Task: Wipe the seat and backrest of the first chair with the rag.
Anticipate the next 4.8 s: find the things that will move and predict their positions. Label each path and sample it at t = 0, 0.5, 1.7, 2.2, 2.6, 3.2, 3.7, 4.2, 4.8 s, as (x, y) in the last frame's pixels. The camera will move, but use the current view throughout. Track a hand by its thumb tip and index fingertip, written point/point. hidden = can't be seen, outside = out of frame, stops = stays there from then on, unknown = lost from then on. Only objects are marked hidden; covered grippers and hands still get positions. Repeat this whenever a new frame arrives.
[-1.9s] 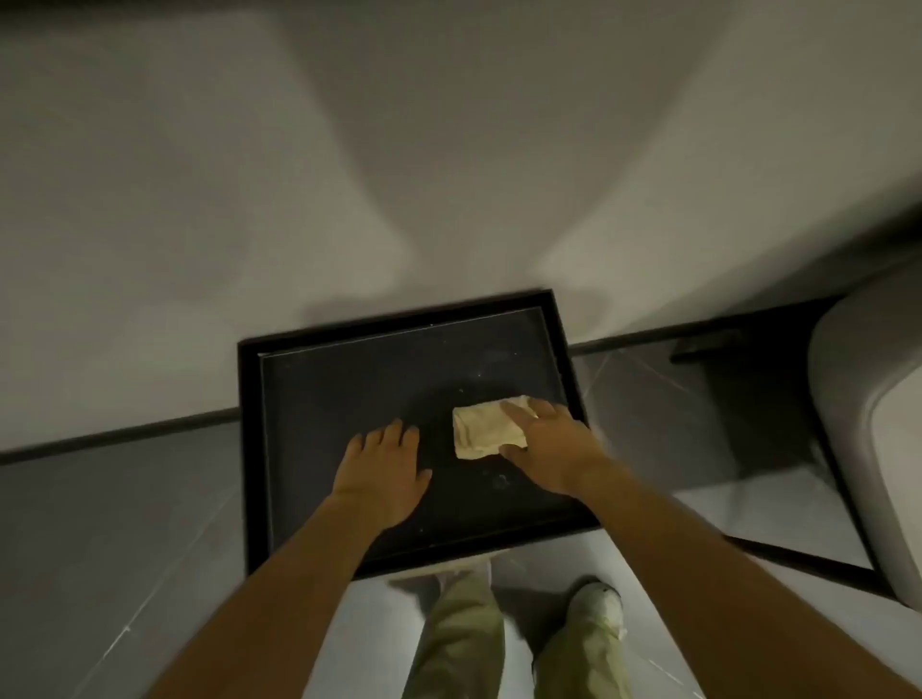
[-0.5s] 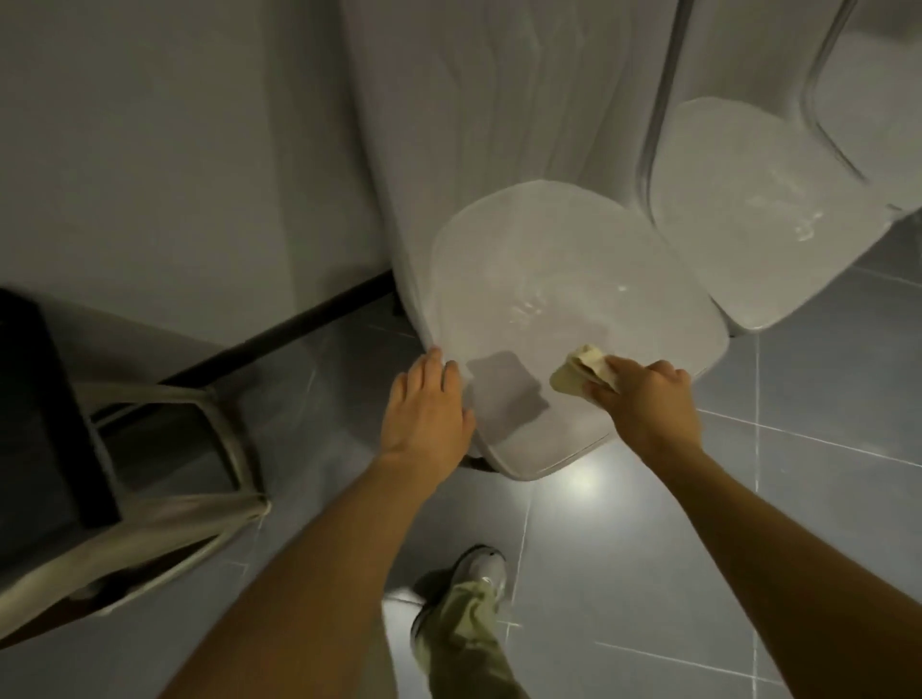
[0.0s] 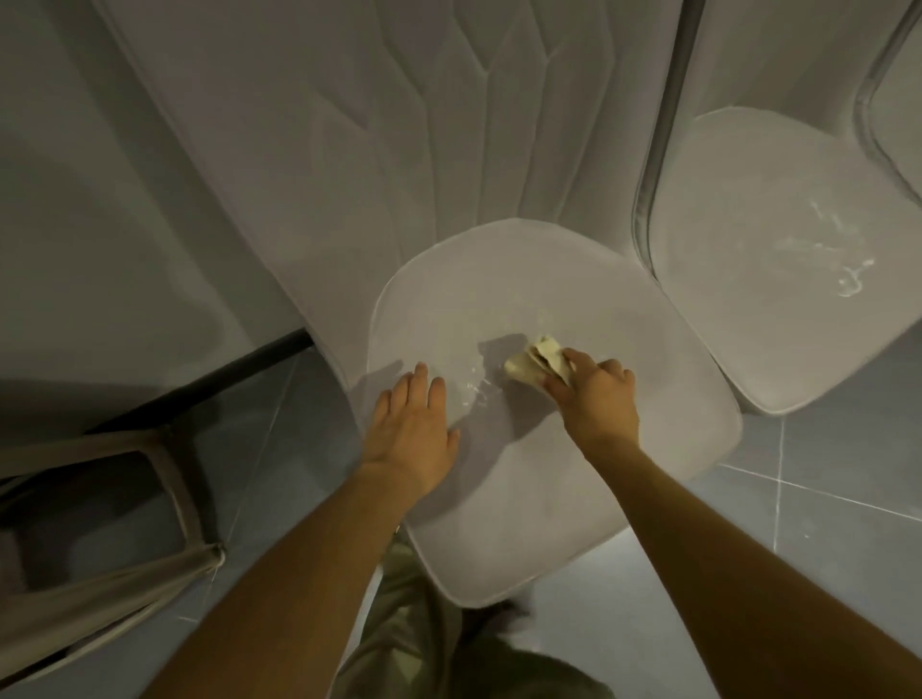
pale yellow rag: (537, 363) (526, 357) (537, 302) (492, 315) (586, 253) (544, 238) (470, 257) (441, 254) (501, 272)
left hand: (456, 414)/(439, 360) (473, 377)/(427, 343) (486, 368)/(428, 335) (474, 350)/(414, 311) (482, 332)/(424, 300) (457, 342)/(392, 312) (446, 372)/(383, 347) (436, 378)/(369, 354) (502, 417)/(415, 368)
right hand: (540, 367)/(564, 347) (529, 369)/(528, 331) (553, 318)/(543, 288) (514, 336)/(501, 310) (596, 282)/(598, 253) (541, 250)/(553, 230) (472, 271)/(467, 244) (433, 263)/(435, 234) (493, 287)/(499, 255)

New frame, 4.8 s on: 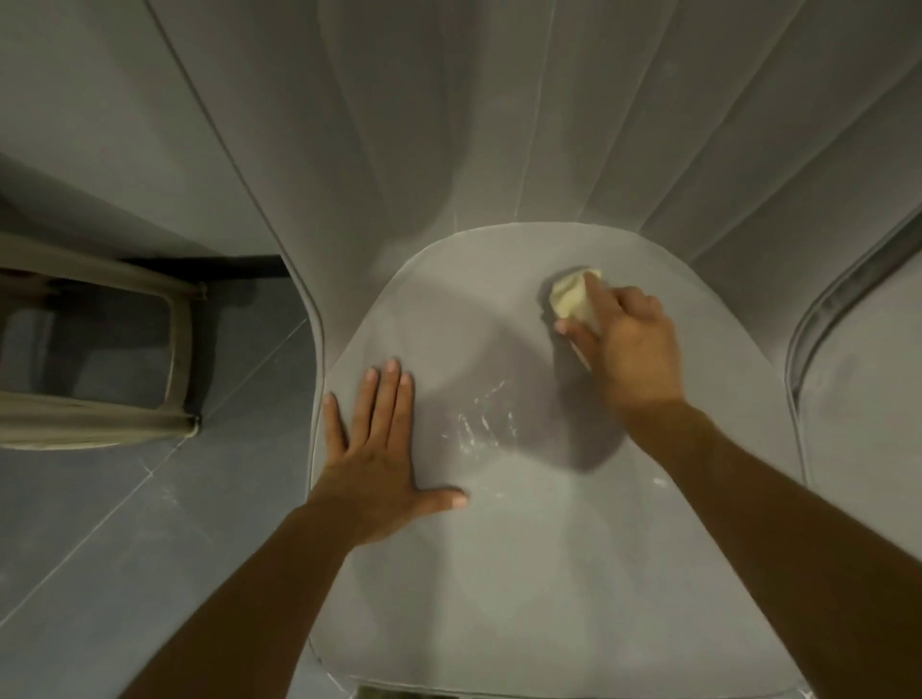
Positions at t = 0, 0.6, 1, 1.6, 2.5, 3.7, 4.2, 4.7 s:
pale yellow rag: (575, 298) (500, 421) (564, 469) (584, 531) (798, 594) (490, 470) (467, 392) (424, 347)
left hand: (473, 487)/(406, 364) (492, 563)/(422, 412) (534, 610)/(462, 446) (581, 639)/(519, 462) (497, 694)/(428, 503) (431, 624)/(342, 482) (426, 596)/(325, 456) (446, 537)/(321, 415)
right hand: (556, 312)/(587, 273) (508, 426)/(498, 409) (585, 487)/(582, 459) (584, 555)/(582, 514) (799, 610)/(815, 570) (487, 492)/(489, 471) (467, 414)/(475, 377) (427, 362)/(424, 334)

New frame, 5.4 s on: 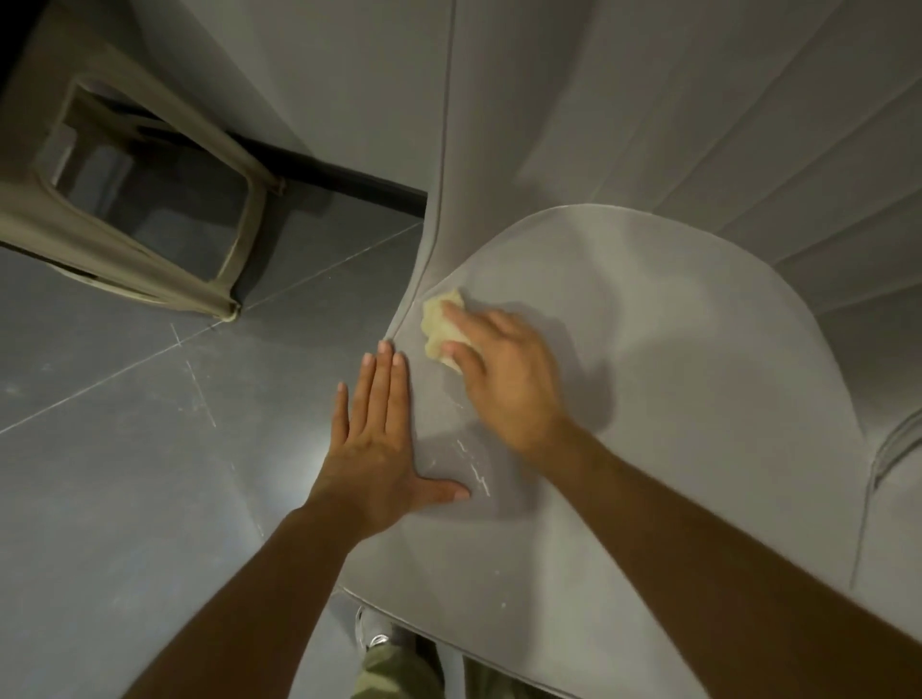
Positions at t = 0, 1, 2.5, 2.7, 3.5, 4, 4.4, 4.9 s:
pale yellow rag: (445, 327) (446, 486) (398, 552) (530, 505) (368, 565) (490, 582) (772, 693) (838, 604)
left hand: (478, 491)/(390, 347) (425, 609)/(346, 453) (377, 620)/(332, 478) (371, 597)/(333, 454) (339, 655)/(323, 491) (428, 694)/(418, 519) outside/(501, 532) (542, 698)/(500, 490)
right hand: (453, 338)/(450, 300) (447, 509)/(444, 462) (374, 572)/(406, 528) (509, 517)/(533, 480) (340, 593)/(375, 544) (477, 612)/(492, 570) (733, 688)/(767, 674) (833, 613)/(868, 589)

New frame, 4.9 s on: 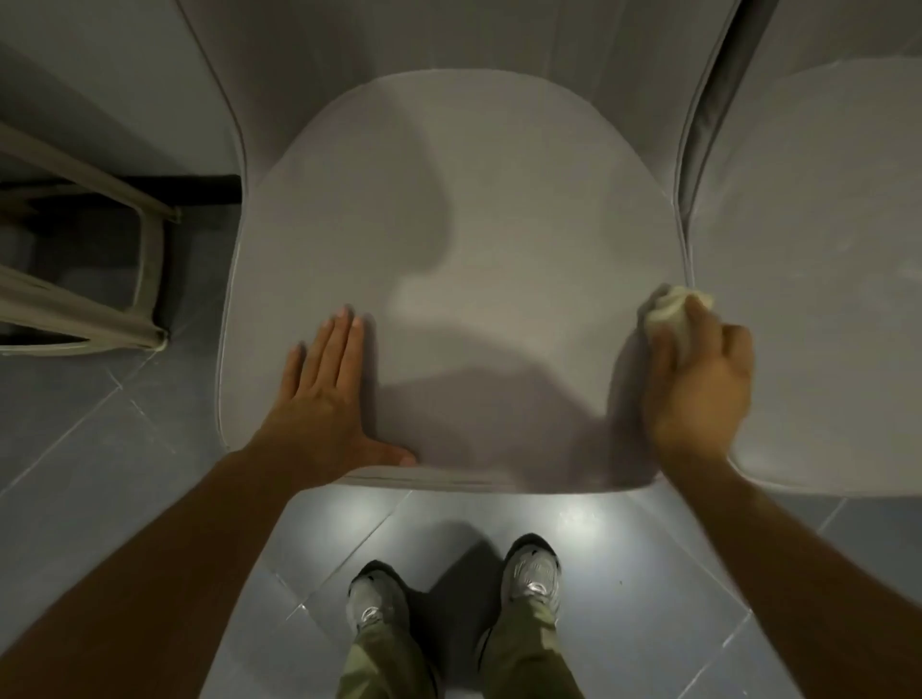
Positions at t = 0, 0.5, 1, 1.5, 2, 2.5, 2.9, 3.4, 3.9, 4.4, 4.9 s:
pale yellow rag: (674, 319) (527, 176) (341, 115) outside (294, 20) outside outside outside outside outside outside
left hand: (430, 468)/(346, 307) (368, 303)/(274, 181) (313, 195)/(201, 60) (314, 134)/outside (324, 116)/outside (322, 117)/outside (308, 13)/outside outside outside outside outside
right hand: (666, 323)/(695, 298) (514, 186)/(530, 161) (334, 112)/(339, 79) (305, 7)/outside (300, 39)/outside outside outside outside outside outside outside

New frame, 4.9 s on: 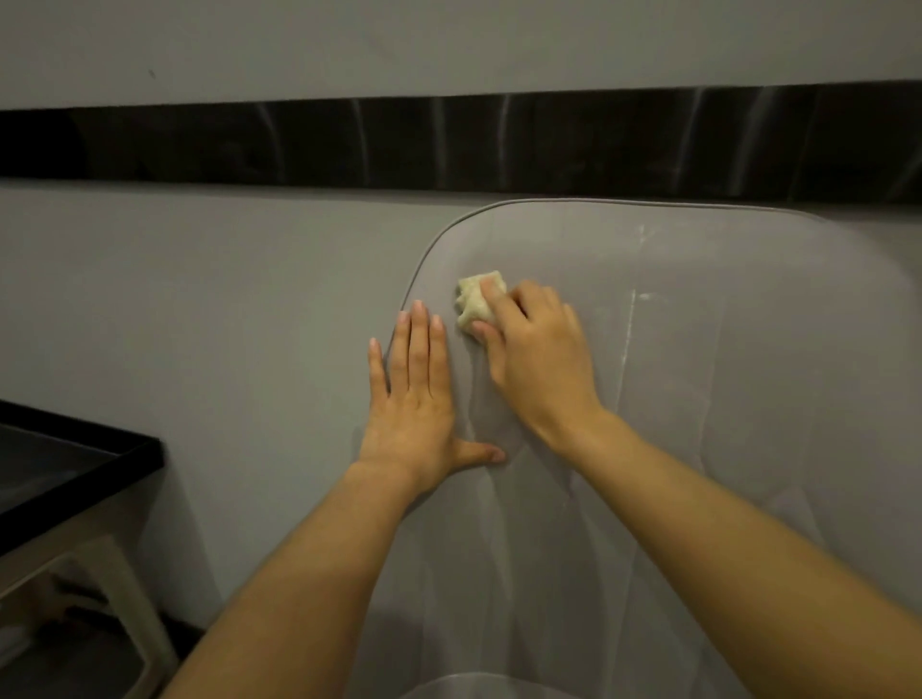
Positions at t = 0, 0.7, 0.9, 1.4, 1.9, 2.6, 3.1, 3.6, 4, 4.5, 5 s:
pale yellow rag: (480, 301) (549, 184) (519, 266) (530, 282) (541, 285) (561, 308) (536, 383) (524, 429) (481, 576) (544, 478) (536, 534)
left hand: (514, 443)/(418, 311) (533, 442)/(448, 295) (532, 445)/(448, 301) (530, 442)/(448, 302) (506, 483)/(456, 328) (469, 543)/(438, 395) (458, 573)/(440, 428) (436, 609)/(417, 464) (415, 648)/(404, 498) (435, 633)/(434, 476) (469, 605)/(451, 455)
right hand: (475, 320)/(487, 298) (547, 181)/(564, 151) (516, 275)/(532, 257) (524, 305)/(536, 274) (536, 308)/(551, 278) (561, 330)/(567, 290) (537, 404)/(550, 365) (524, 451)/(534, 413) (481, 587)/(488, 550) (550, 505)/(561, 458) (541, 555)/(546, 510)

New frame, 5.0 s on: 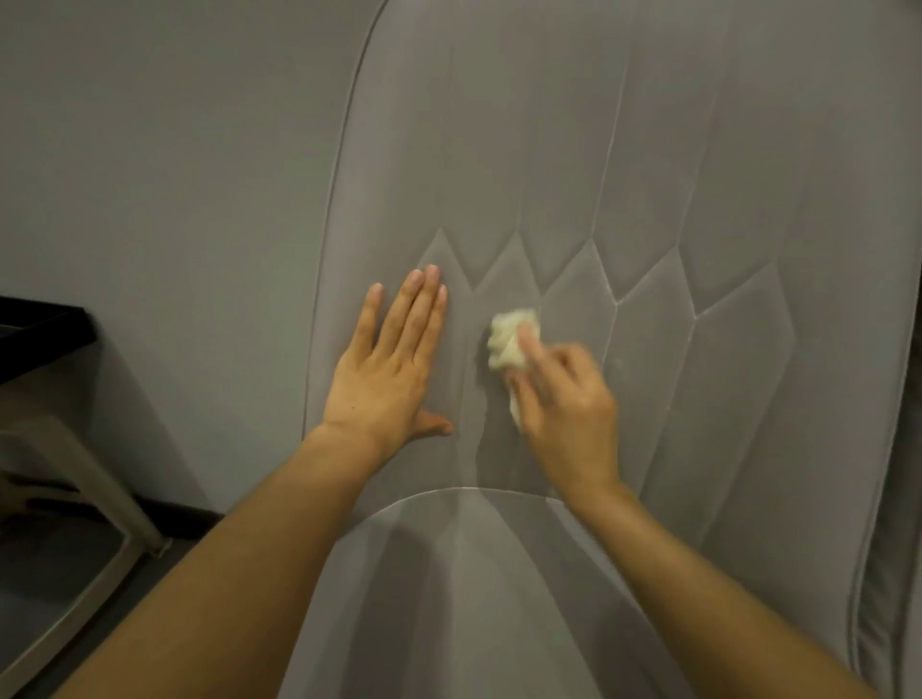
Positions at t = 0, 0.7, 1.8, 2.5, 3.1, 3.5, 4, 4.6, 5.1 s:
pale yellow rag: (513, 346) (524, 378) (583, 199) outside outside outside (640, 92) (594, 132) (605, 131)
left hand: (445, 429)/(422, 271) (443, 443)/(419, 303) (557, 294)/(515, 116) (609, 238)/(535, 56) (609, 241)/(541, 55) (608, 238)/(541, 63) (572, 235)/(539, 71) (561, 217)/(546, 58) (554, 239)/(553, 58)
right hand: (518, 364)/(523, 323) (515, 390)/(534, 364) (590, 221)/(594, 182) outside outside outside (641, 119)/(651, 76) (609, 162)/(598, 129) (613, 170)/(608, 131)

